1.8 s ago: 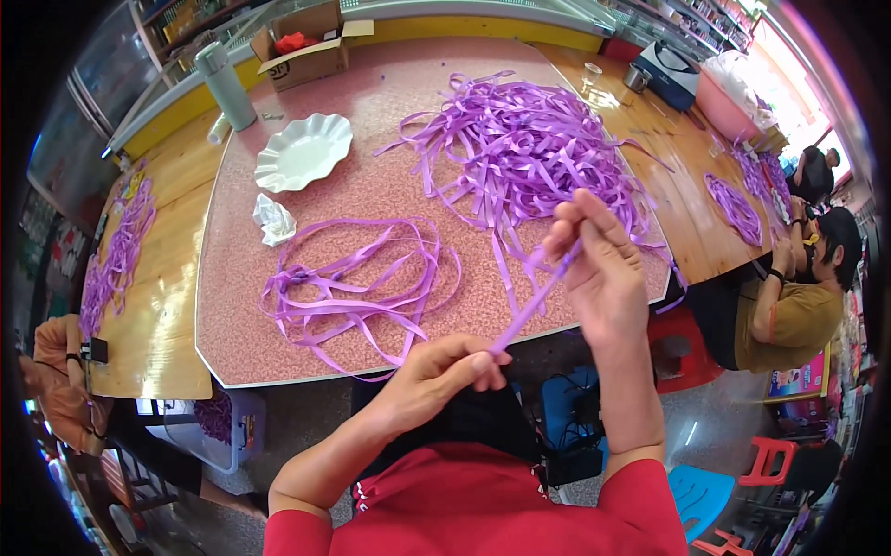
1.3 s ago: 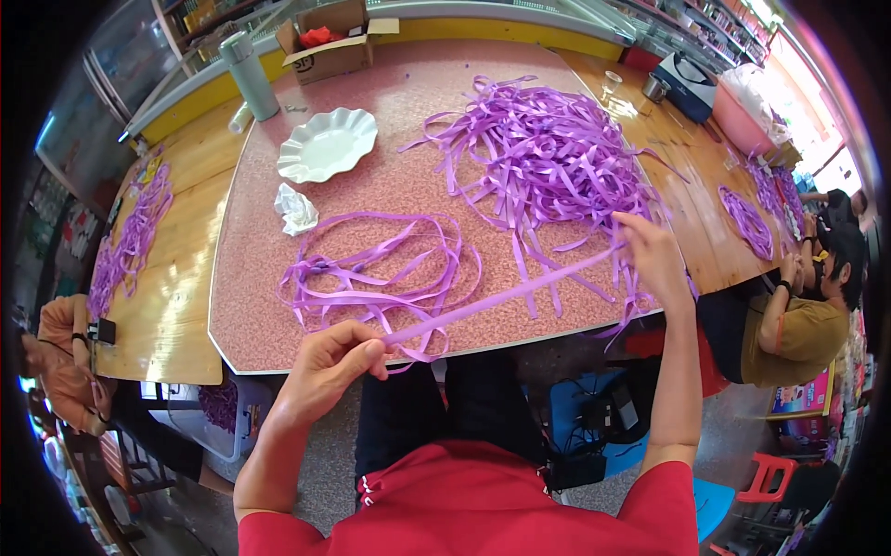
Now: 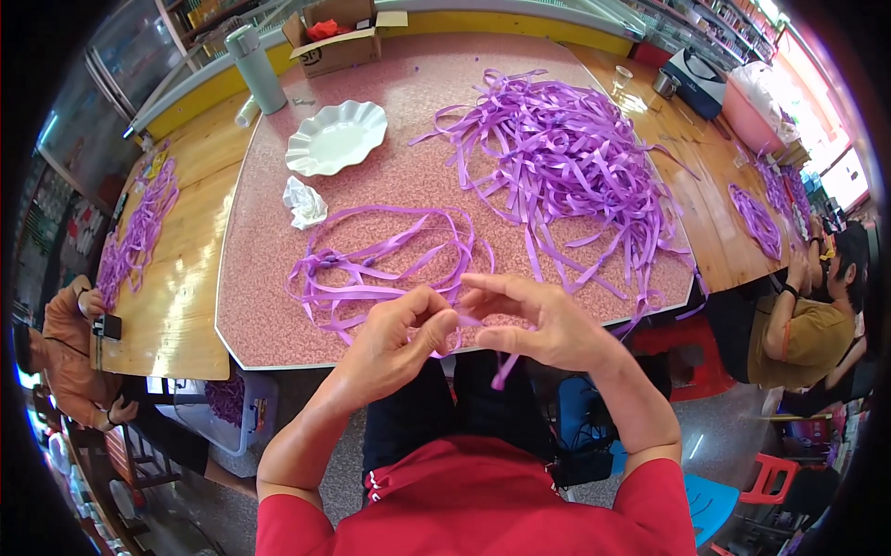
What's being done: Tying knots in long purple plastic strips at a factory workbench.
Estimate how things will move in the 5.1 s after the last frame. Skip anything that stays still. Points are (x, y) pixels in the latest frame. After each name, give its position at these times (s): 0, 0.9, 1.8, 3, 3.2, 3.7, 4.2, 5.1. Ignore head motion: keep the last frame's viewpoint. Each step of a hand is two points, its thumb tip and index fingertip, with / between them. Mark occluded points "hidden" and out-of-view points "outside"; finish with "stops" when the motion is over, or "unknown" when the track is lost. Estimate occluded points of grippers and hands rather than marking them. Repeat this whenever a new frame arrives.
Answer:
left hand: (451, 313)/(446, 321) (466, 314)/(474, 325) (466, 330)/(471, 324) (475, 322)/(474, 318) (475, 321)/(470, 312) (454, 323)/(447, 311) (456, 314)/(457, 312) (464, 347)/(457, 340)
right hand: (482, 320)/(465, 287) (495, 324)/(489, 312) (484, 311)/(477, 317) (490, 320)/(492, 313) (491, 322)/(491, 313) (503, 311)/(489, 291) (485, 313)/(486, 308) (501, 311)/(493, 303)

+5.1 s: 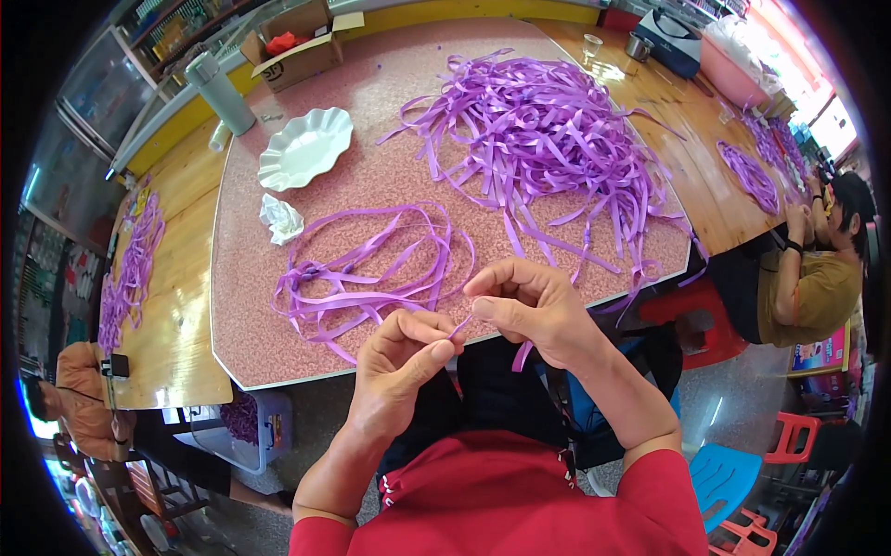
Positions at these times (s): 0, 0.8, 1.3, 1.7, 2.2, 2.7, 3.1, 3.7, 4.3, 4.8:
purple ribbon strip with small clasp: (461, 325) (451, 312) (459, 301) (451, 310) (446, 311) (450, 300) (451, 303) (453, 311) stops
left hand: (446, 345)/(438, 339) (434, 332)/(426, 326) (452, 322)/(454, 315) (432, 305)/(440, 304) (439, 314)/(443, 306) (447, 311)/(440, 306) (445, 308)/(437, 297) (446, 315)/(438, 307) (450, 322)/(441, 313) (454, 323)/(447, 306)
right hand: (481, 304)/(472, 296) (484, 295)/(470, 289) (468, 301)/(459, 303) (462, 314)/(464, 302) (470, 315)/(458, 308) (466, 310)/(466, 298) (469, 306)/(465, 311) (465, 320)/(464, 304) (470, 325)/(463, 314) (479, 317)/(476, 315)

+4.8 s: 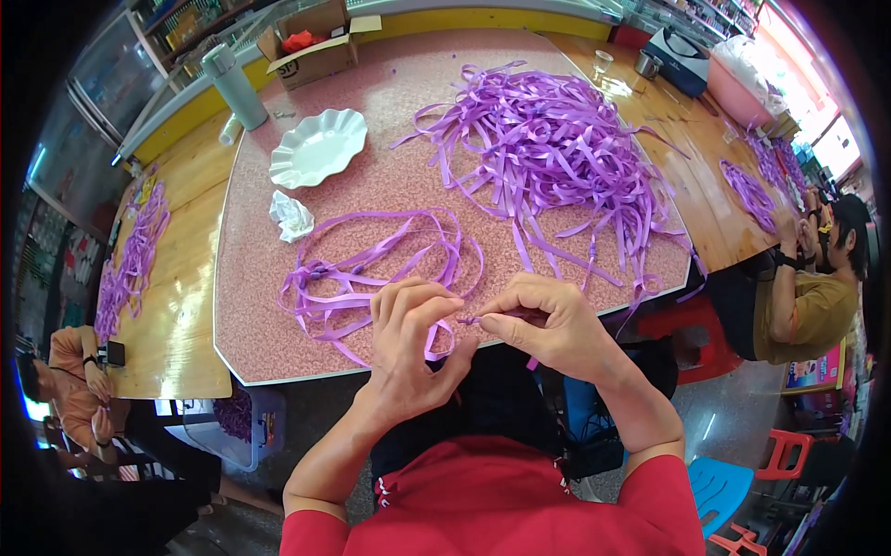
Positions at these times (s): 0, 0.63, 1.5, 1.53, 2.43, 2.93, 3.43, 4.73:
purple ribbon strip with small clasp: (468, 320) (433, 363) (519, 299) (511, 288) (542, 337) (408, 277) (420, 265) (549, 307)
left hand: (464, 329)/(459, 311) (417, 384)/(410, 378) (402, 307)/(401, 271) (418, 307)/(420, 270) (519, 360)/(525, 342) (219, 303)/(226, 307) (206, 280)/(197, 271) (587, 298)/(618, 292)
right hand: (489, 324)/(486, 322) (455, 365)/(460, 359) (608, 255)/(599, 243) (609, 252)/(601, 238) (557, 350)/(549, 339) (639, 254)/(635, 255) (644, 245)/(637, 241) (604, 332)/(609, 315)

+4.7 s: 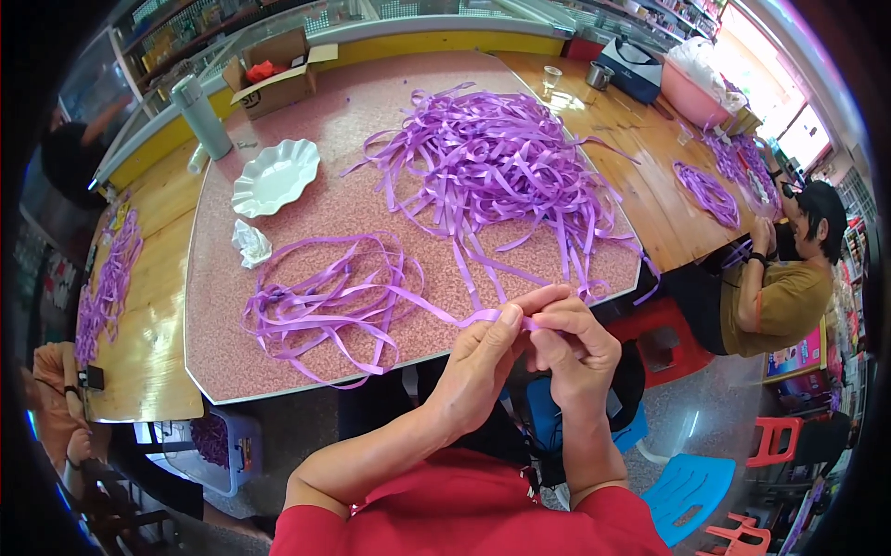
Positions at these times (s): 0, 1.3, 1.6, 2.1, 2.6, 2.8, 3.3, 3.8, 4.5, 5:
purple ribbon strip with small clasp: (480, 316) (461, 297) (441, 328) (453, 312) (452, 305) (442, 303) (438, 314) (440, 311) (445, 325) (449, 333)
left hand: (514, 305)/(552, 297) (424, 319)/(454, 314) (448, 336)/(444, 349) (445, 322)/(448, 313) (448, 313)/(444, 304) (441, 318)/(439, 308) (433, 324)/(438, 315) (437, 325)/(438, 308) (441, 336)/(442, 323) (442, 342)/(441, 333)
right hand: (537, 336)/(540, 319) (561, 300)/(553, 278) (452, 337)/(440, 314) (460, 313)/(448, 294) (455, 307)/(450, 288) (453, 309)/(442, 289) (470, 310)/(456, 295) (454, 318)/(453, 297) (463, 329)/(453, 312) (464, 338)/(456, 323)

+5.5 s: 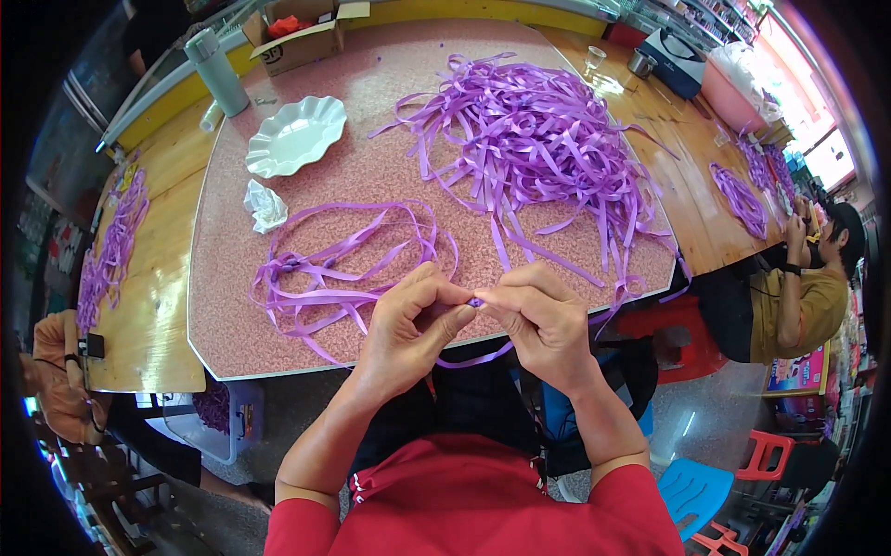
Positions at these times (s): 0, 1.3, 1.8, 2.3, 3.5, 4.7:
purple ribbon strip with small clasp: (476, 303) (482, 321) (486, 314) (500, 323) (484, 327) (491, 330)
left hand: (472, 314)/(467, 308) (479, 329)/(472, 323) (478, 322)/(478, 312) (490, 324)/(493, 322) (481, 324)/(474, 327) (474, 315)/(494, 331)
right hand: (485, 309)/(484, 294) (492, 329)/(491, 316) (494, 323)/(496, 305) (498, 327)/(509, 315) (489, 337)/(495, 326) (489, 334)/(498, 318)

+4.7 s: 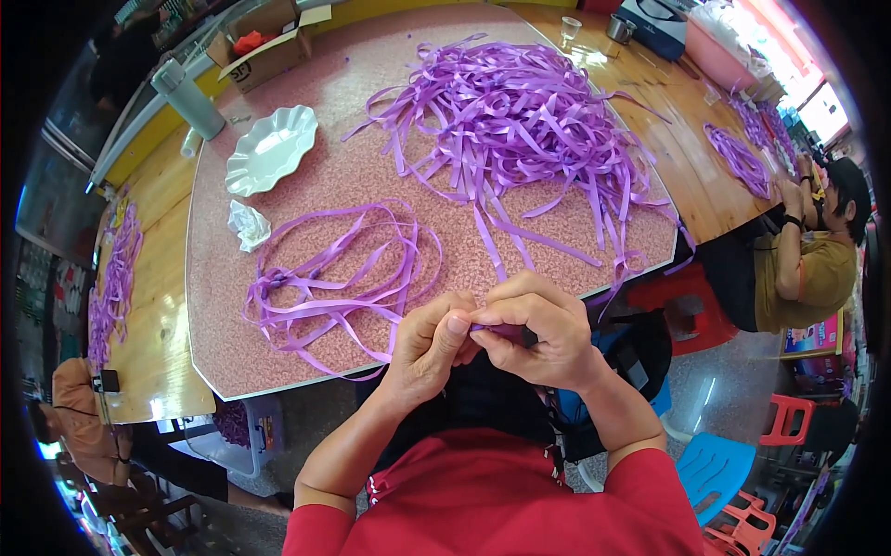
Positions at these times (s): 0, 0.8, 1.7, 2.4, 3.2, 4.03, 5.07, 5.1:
purple ribbon strip with small clasp: (477, 328) (463, 328) (470, 326) (480, 300) (477, 315) stops
left hand: (457, 314)/(484, 327) (437, 318)/(467, 332) (459, 295)/(469, 320) (454, 283)/(479, 312) (475, 307)/(471, 317) (465, 299)/(477, 308) (440, 292)/(472, 322) (435, 289)/(468, 316)
right hand: (476, 332)/(482, 316) (478, 334)/(471, 322) (474, 317)/(473, 307) (479, 304)/(489, 286) (481, 320)/(487, 306) (478, 322)/(483, 306) (487, 314)/(486, 297) (489, 313)/(488, 298)

